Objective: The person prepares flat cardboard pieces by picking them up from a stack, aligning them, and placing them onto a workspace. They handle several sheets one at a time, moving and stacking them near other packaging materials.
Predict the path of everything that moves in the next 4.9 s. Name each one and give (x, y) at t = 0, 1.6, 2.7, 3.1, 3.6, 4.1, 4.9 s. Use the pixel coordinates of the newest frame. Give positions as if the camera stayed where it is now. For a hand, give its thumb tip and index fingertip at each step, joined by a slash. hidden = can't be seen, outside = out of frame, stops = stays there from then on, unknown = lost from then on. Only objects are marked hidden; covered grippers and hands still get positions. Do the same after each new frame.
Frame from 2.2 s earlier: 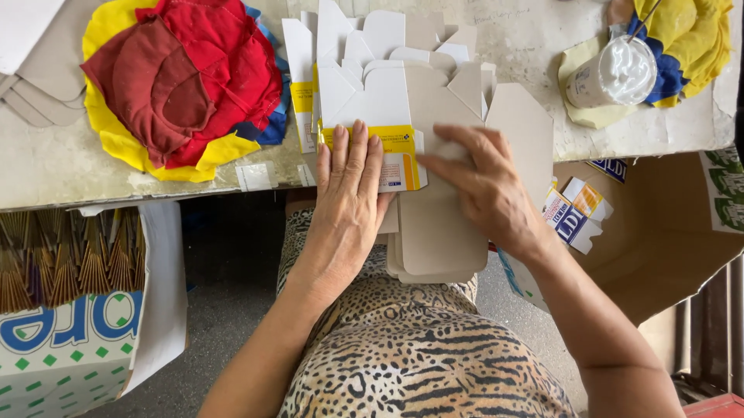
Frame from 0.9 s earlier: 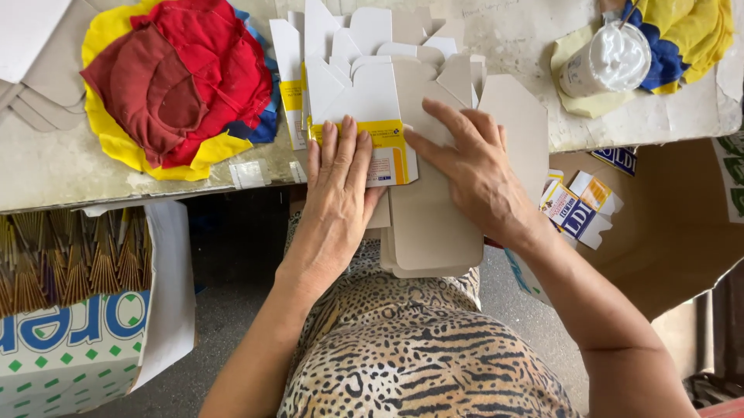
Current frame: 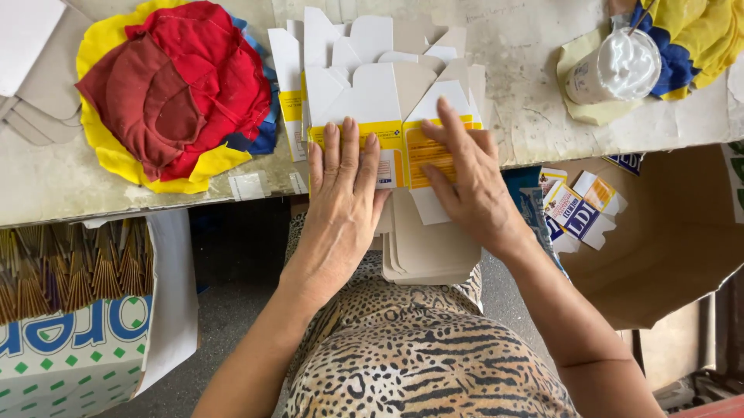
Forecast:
flat yellow and white carton blank: hidden hidden hidden (386, 140) (383, 145) (423, 150) (426, 149)
left hand: (386, 190)/(371, 138) (417, 178)/(420, 126) (420, 185)/(411, 138) (419, 184)/(402, 165) (354, 217)/(358, 209) (376, 189)/(371, 131) (386, 190)/(376, 137)

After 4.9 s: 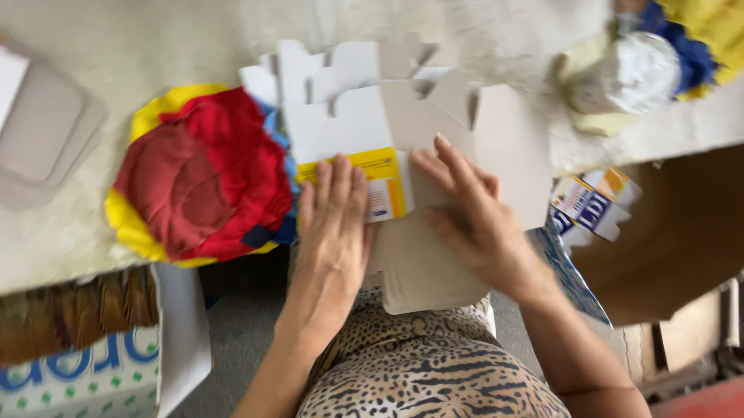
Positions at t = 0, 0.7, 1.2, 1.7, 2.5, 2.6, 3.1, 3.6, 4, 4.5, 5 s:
red and yellow cloth pad: (202, 173) (202, 173) (202, 173) (202, 173) (202, 173) (202, 173) (202, 173) (202, 173) (193, 180) (287, 155) (311, 222)
flat yellow and white carton blank: (413, 182) (421, 185) (412, 182) (414, 181) (416, 184) (414, 181) (394, 179) (387, 181) (393, 177) stops
left hand: (375, 224)/(358, 173) (377, 222)/(362, 174) (379, 223)/(360, 168) (380, 223)/(361, 169) (376, 223)/(359, 171) (376, 224)/(357, 170) (371, 215)/(349, 164) (357, 220)/(339, 170) (265, 179)/(240, 137) (337, 181)/(351, 140) (359, 270)/(370, 237)
right hand: (436, 215)/(453, 146) (457, 190)/(444, 161) (441, 183)/(415, 172) (459, 214)/(418, 204) (466, 241)/(428, 221) (502, 231)/(482, 212) (441, 208)/(505, 111) (414, 192)/(431, 126) (417, 186)/(425, 126) stops

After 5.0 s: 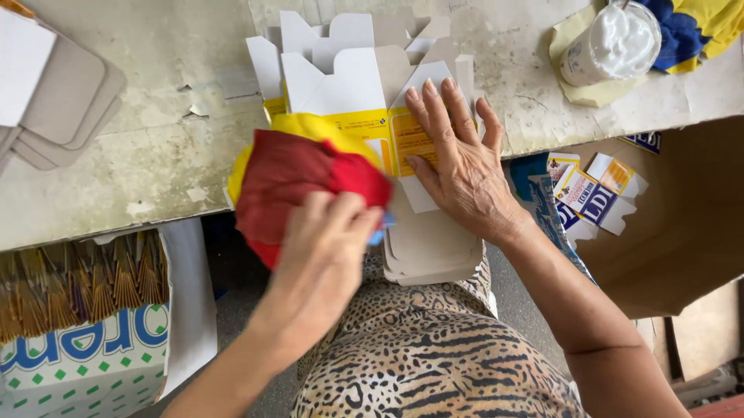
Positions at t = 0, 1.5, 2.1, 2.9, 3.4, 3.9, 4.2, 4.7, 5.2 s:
red and yellow cloth pad: (309, 189) (188, 100) stops
flat yellow and white carton blank: hidden hidden (359, 150) (395, 151) (395, 150) (412, 157) (414, 159) (405, 158) (402, 157)
left hand: (353, 232)/(364, 201) (387, 181)/(381, 136) (353, 209)/(347, 191) (367, 197)/(334, 137) (368, 192)/(331, 136) (373, 197)/(348, 139) stops
right hand: (413, 160)/(421, 95) (595, 165)/(586, 49) (405, 186)/(399, 119) (386, 198)/(408, 106) (385, 195)/(393, 115) (632, 81)/(616, 45) (684, 95)/(666, 25) (420, 155)/(396, 134) (448, 158)/(396, 137)

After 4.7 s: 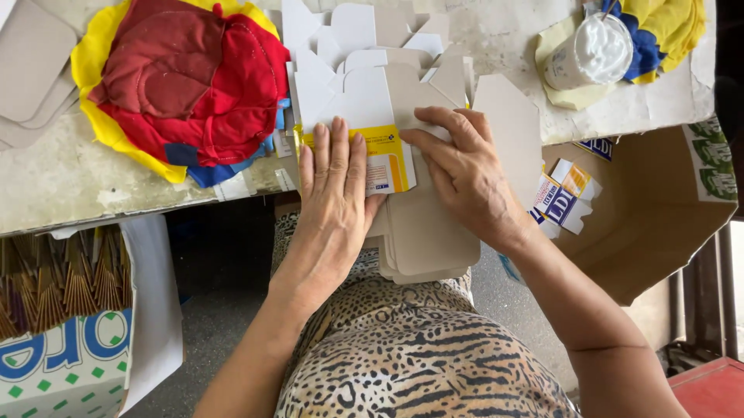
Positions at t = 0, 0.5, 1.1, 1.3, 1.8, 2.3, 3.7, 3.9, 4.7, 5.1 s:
flat yellow and white carton blank: (413, 157) (409, 155) (410, 155) (417, 153) (386, 153) (385, 151) (384, 152) (382, 155) hidden hidden
flat yellow and white carton blank: hidden hidden hidden hidden hidden hidden hidden hidden (357, 150) (393, 156)
left hand: (379, 197)/(354, 135) (381, 197)/(354, 134) (380, 198)/(354, 133) (378, 194)/(351, 132) (376, 191)/(346, 128) (374, 190)/(345, 127) (384, 189)/(394, 150) (383, 190)/(391, 152) (343, 212)/(347, 196) (319, 194)/(290, 136)
right hand: (428, 155)/(406, 131) (453, 158)/(405, 135) (549, 153)/(558, 113) (573, 149)/(652, 47) (416, 165)/(429, 94) (414, 158)/(415, 106) unknown

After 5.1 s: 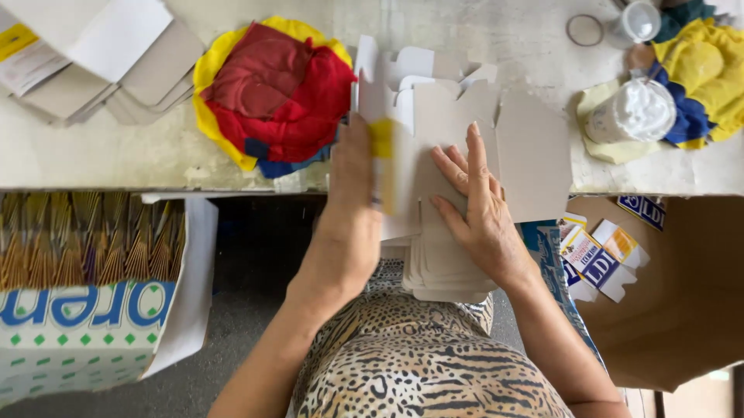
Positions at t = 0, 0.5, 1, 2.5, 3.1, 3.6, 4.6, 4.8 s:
left hand: (378, 196)/(365, 146) (415, 206)/(404, 155) (416, 201)/(402, 151) (421, 207)/(410, 161) stops
right hand: (439, 199)/(480, 128) (432, 208)/(463, 132) (431, 204)/(445, 139) (475, 174)/(460, 158) (484, 185)/(449, 160) (485, 194)/(451, 162) (608, 192)/(679, 141) (585, 190)/(701, 102)

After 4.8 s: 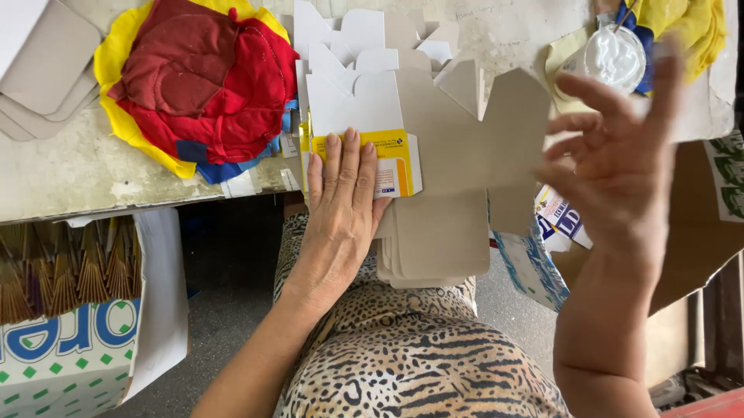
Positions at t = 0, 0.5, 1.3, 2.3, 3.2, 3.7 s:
red and yellow cloth pad: (196, 85) (196, 85) (196, 85) (196, 85) (290, 107) (305, 215)
flat yellow and white carton blank: (421, 163) (421, 160) (421, 160) (400, 154) (405, 178) (408, 126)
left hand: (385, 196)/(365, 146) (386, 199)/(365, 147) (385, 198)/(362, 145) (386, 191)/(361, 135) (357, 118)/(355, 88) (374, 210)/(361, 204)
right hand: (566, 166)/(692, 49) (454, 161)/(414, 135) (489, 215)/(462, 201) (426, 164)/(443, 92) (415, 154)/(455, 81) (439, 135)/(485, 71)

